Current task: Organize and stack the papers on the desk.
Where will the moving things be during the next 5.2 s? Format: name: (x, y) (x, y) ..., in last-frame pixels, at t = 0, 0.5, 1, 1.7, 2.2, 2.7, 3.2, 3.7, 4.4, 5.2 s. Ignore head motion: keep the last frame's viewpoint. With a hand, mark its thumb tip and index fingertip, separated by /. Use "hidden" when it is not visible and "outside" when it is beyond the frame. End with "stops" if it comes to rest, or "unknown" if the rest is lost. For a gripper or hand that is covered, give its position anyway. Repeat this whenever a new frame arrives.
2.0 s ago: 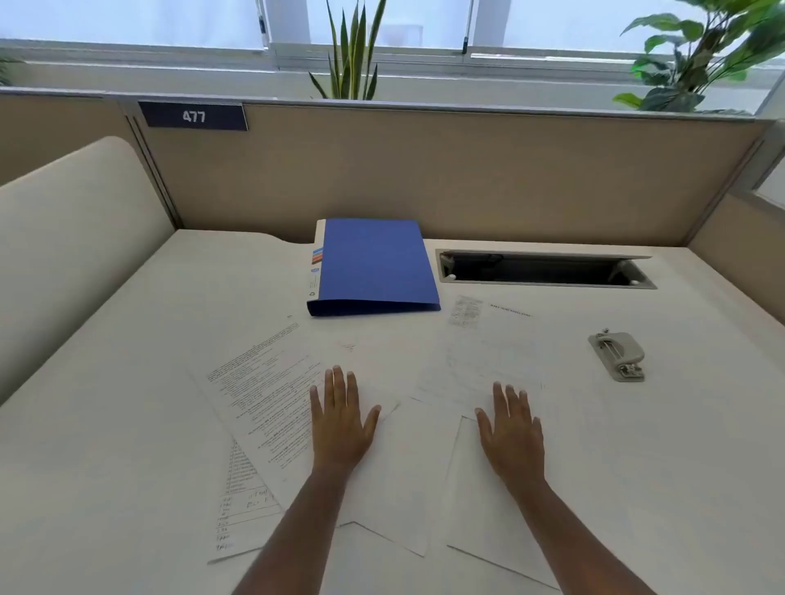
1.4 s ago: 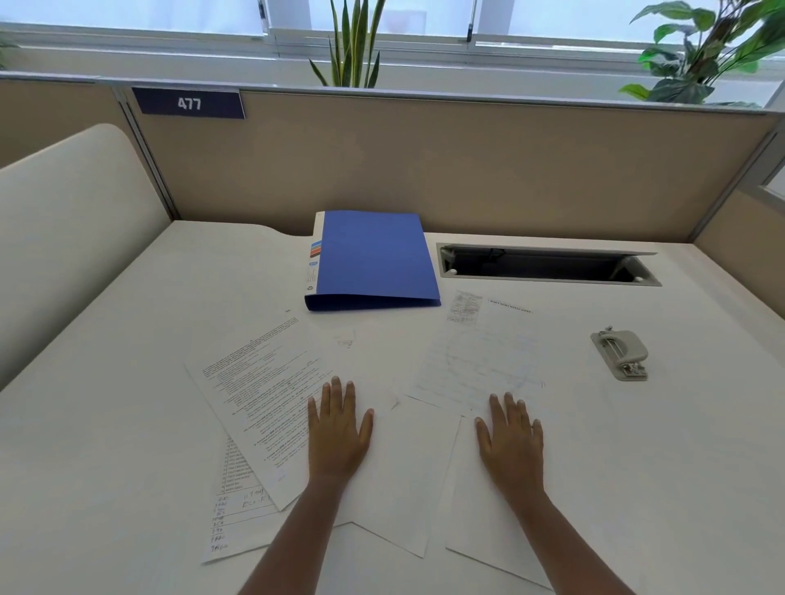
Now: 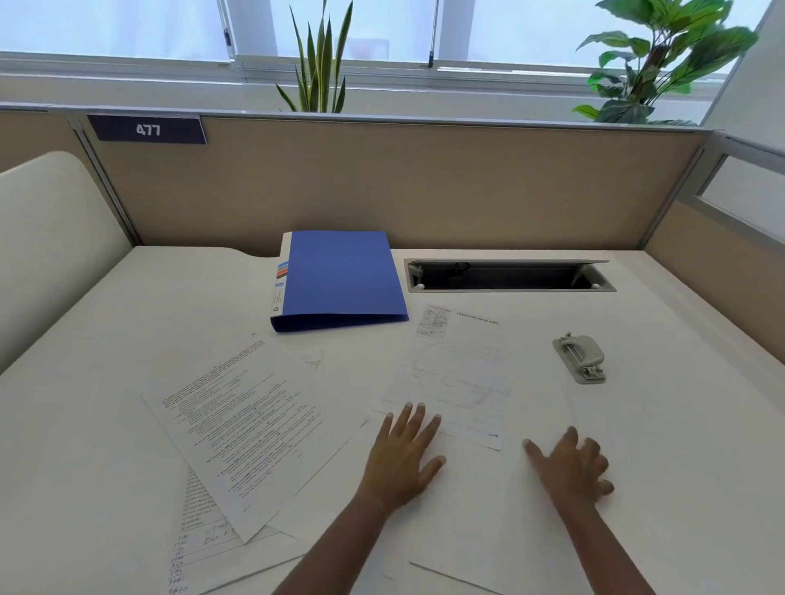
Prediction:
white sheet with faint printed form: (491, 491) (514, 497) (482, 414) (419, 445) (353, 378) (334, 379) (355, 400) (362, 418) (343, 480) hidden
market structure handout sheet: (448, 374) (448, 374) (448, 374) (448, 374) (433, 368) (436, 413) (460, 401) (478, 398) (398, 396) (386, 341)
left hand: (446, 488)/(437, 448) (444, 465)/(433, 418) (439, 366)/(468, 379) (365, 406)/(373, 398) (316, 402)/(323, 386) (302, 407)/(308, 391) (316, 419)/(315, 398) (321, 426)/(321, 406) (354, 415)/(359, 399) (348, 379)/(344, 358)
right hand: (529, 443)/(574, 434) (554, 436)/(583, 412) (421, 370)/(418, 348) (474, 439)/(475, 434) (445, 418)/(434, 417) (466, 443)/(522, 436) (508, 438)/(523, 427) (485, 455)/(535, 430) (352, 487)/(348, 454) (451, 389)/(452, 380)

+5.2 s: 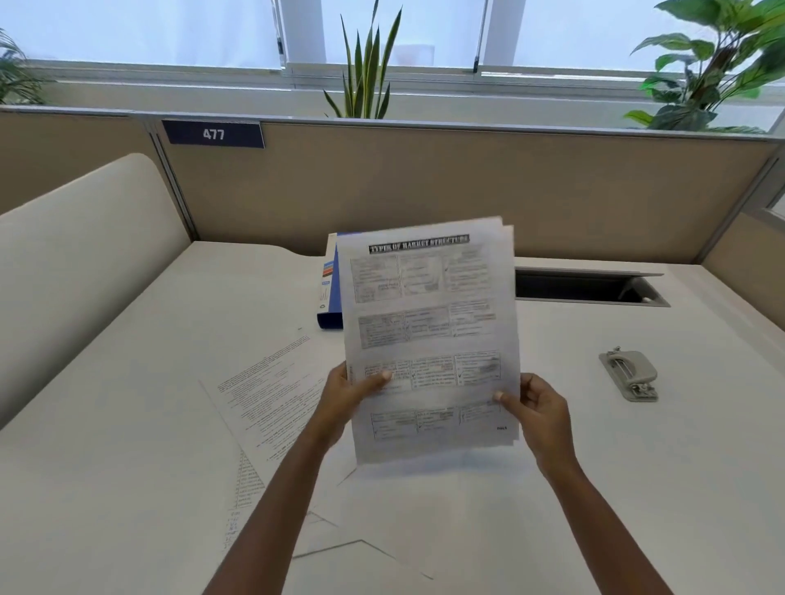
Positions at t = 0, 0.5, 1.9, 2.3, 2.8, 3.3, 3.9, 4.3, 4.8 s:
market structure handout sheet: (432, 343) (446, 399) (508, 508) hidden hidden hidden hidden hidden hidden
white sheet with printed text: (280, 405) (280, 405) (432, 430) (440, 437) (525, 402) (501, 422) (496, 420) (501, 415) hidden
white sheet with printed grid table: (380, 509) (380, 509) (380, 509) (380, 509) (377, 476) (377, 438) (405, 453) (436, 458) (441, 443)
left hand: (395, 378)/(392, 357) (384, 411)/(364, 379) (460, 491)/(469, 450) (421, 482)/(428, 458) (358, 438)/(312, 418) (344, 382)/(343, 386) (472, 439)/(469, 437) (458, 416)/(438, 436) (393, 414)/(382, 404)
right hand: (495, 396)/(498, 386) (501, 407)/(493, 395) (503, 446)/(497, 445) (504, 466)/(501, 453) (586, 460)/(585, 447) (559, 472)/(557, 454) (500, 471)/(494, 452) (503, 471)/(498, 453) (507, 452)/(496, 442)

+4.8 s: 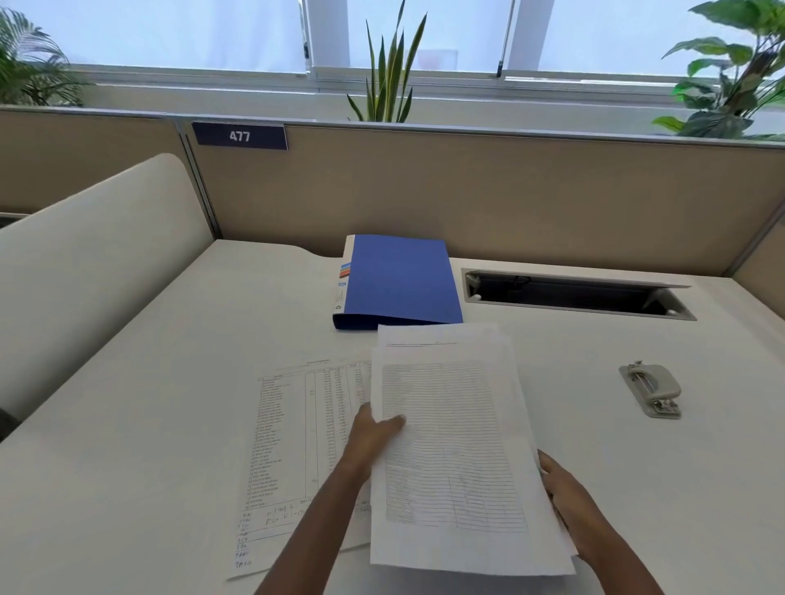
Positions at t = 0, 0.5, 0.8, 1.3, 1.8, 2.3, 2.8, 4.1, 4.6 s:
white sheet with printed grid table: (454, 448) (499, 358) (496, 378) (482, 440) (480, 453) stops
table sheet with handwritten notes: (307, 454) (307, 454) (307, 454) (325, 456) (330, 453) (347, 447) (354, 436) (385, 438) (392, 372)
left hand: (405, 417)/(394, 406) (439, 363)/(433, 338) (433, 406)/(428, 383) (315, 431)/(264, 422) (302, 423)/(243, 426) (293, 431)/(268, 417) (330, 438)/(281, 428) (365, 450)/(317, 426) (323, 346)/(327, 352)
right hand: (520, 461)/(508, 451) (540, 405)/(547, 382) (537, 438)/(534, 424) (536, 456)/(529, 446) (538, 472)/(531, 464) stops

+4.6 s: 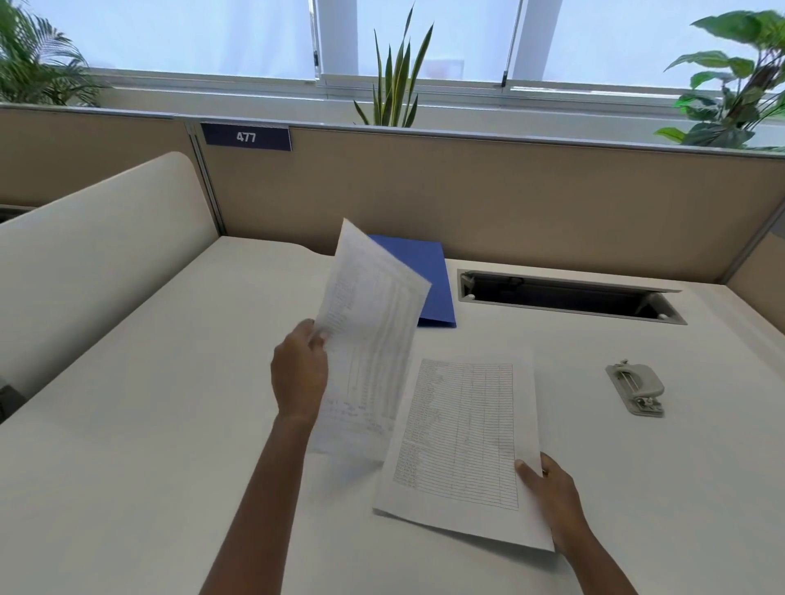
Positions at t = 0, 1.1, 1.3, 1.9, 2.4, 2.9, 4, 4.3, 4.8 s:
table sheet with handwritten notes: (365, 343) (470, 415) (480, 351) (487, 398) (444, 374) (459, 372) (458, 377) (441, 350) (477, 368)
left hand: (313, 331)/(317, 337) (407, 401)/(407, 392) (414, 362)/(418, 352) (432, 377)/(437, 362) (407, 368)/(403, 361) (397, 371)/(393, 355) (386, 372)/(386, 363) (390, 370)/(386, 359) (415, 383)/(416, 372)
right hand: (519, 464)/(516, 456) (541, 425)/(511, 424) (533, 396)/(526, 386) (527, 404)/(524, 392) (525, 429)/(535, 413) (512, 434)/(514, 415) (530, 421)/(528, 406) (538, 406)/(536, 418) (513, 420)/(512, 401)

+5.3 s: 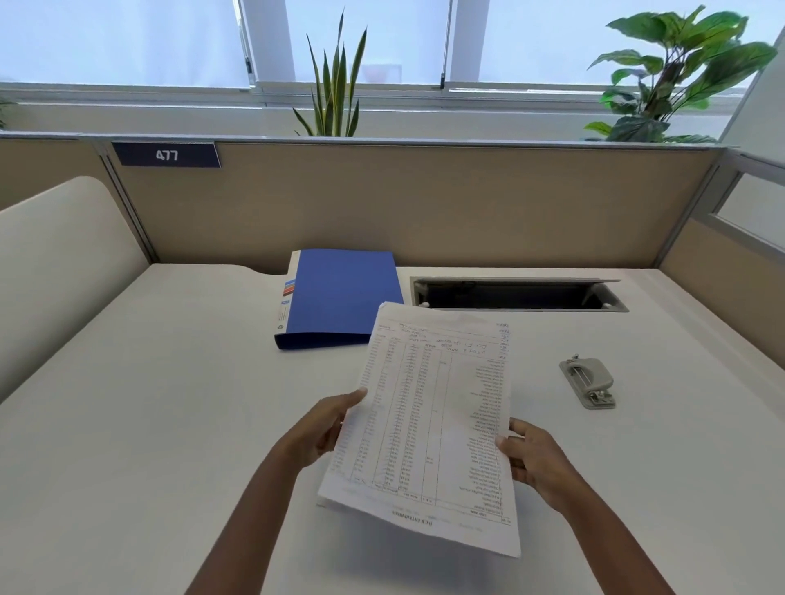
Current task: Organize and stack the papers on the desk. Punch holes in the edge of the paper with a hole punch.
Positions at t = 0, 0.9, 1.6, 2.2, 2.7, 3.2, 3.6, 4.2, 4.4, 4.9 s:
table sheet with handwritten notes: (432, 423) (519, 409) (535, 402) (532, 393) (545, 381) (550, 381) (548, 379) (549, 392) (546, 393) (543, 386)
left hand: (365, 390)/(384, 403) (472, 398)/(477, 395) (487, 391)/(491, 388) (489, 382)/(494, 380) (505, 364)/(508, 366) (511, 359)/(512, 360) (511, 359)/(512, 359) (508, 376)/(508, 375) (505, 380)/(505, 379) (502, 374)/(505, 371)
right hand: (493, 439)/(483, 423) (626, 381)/(622, 372) (606, 381)/(599, 367) (603, 380)/(599, 367) (603, 381)/(599, 368) (589, 413)/(597, 366) (590, 413)/(597, 365) (592, 389)/(597, 366) (602, 372)/(599, 366) (596, 377)/(600, 367)

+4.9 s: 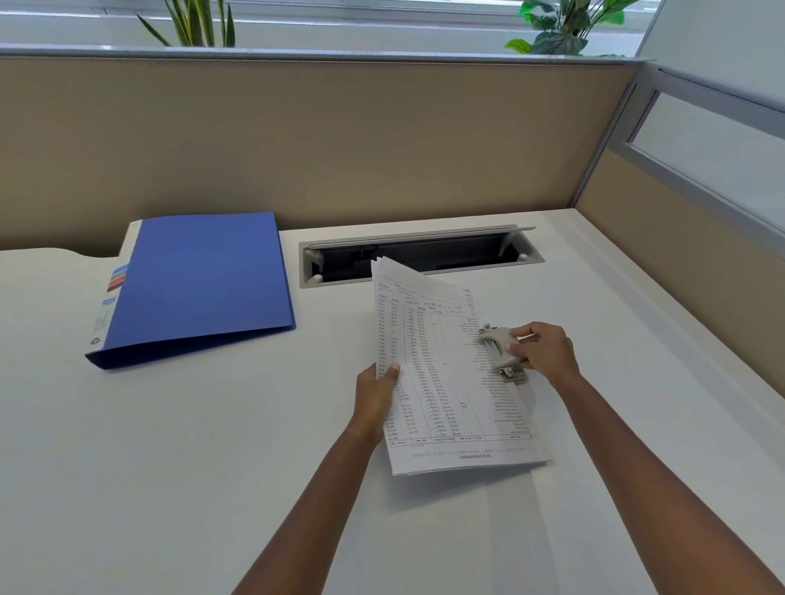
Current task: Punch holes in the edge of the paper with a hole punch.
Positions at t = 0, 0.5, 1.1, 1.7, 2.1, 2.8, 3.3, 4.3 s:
table sheet with handwritten notes: (446, 374) (444, 383) (442, 383) (442, 384) (444, 384) (441, 385) (441, 387) (428, 377)
left hand: (398, 366)/(403, 359) (397, 376)/(401, 371) (396, 377)/(401, 373) (397, 377)/(403, 372) (397, 376)/(406, 370) (398, 376)/(406, 369) (398, 376)/(407, 370) (382, 368)/(390, 364)
right hand: (508, 350)/(512, 337) (505, 349)/(514, 344) (508, 350)/(516, 347) (507, 351)/(522, 352) (509, 351)/(524, 354) (509, 350)/(527, 352) (508, 355)/(526, 357) (515, 345)/(524, 347)

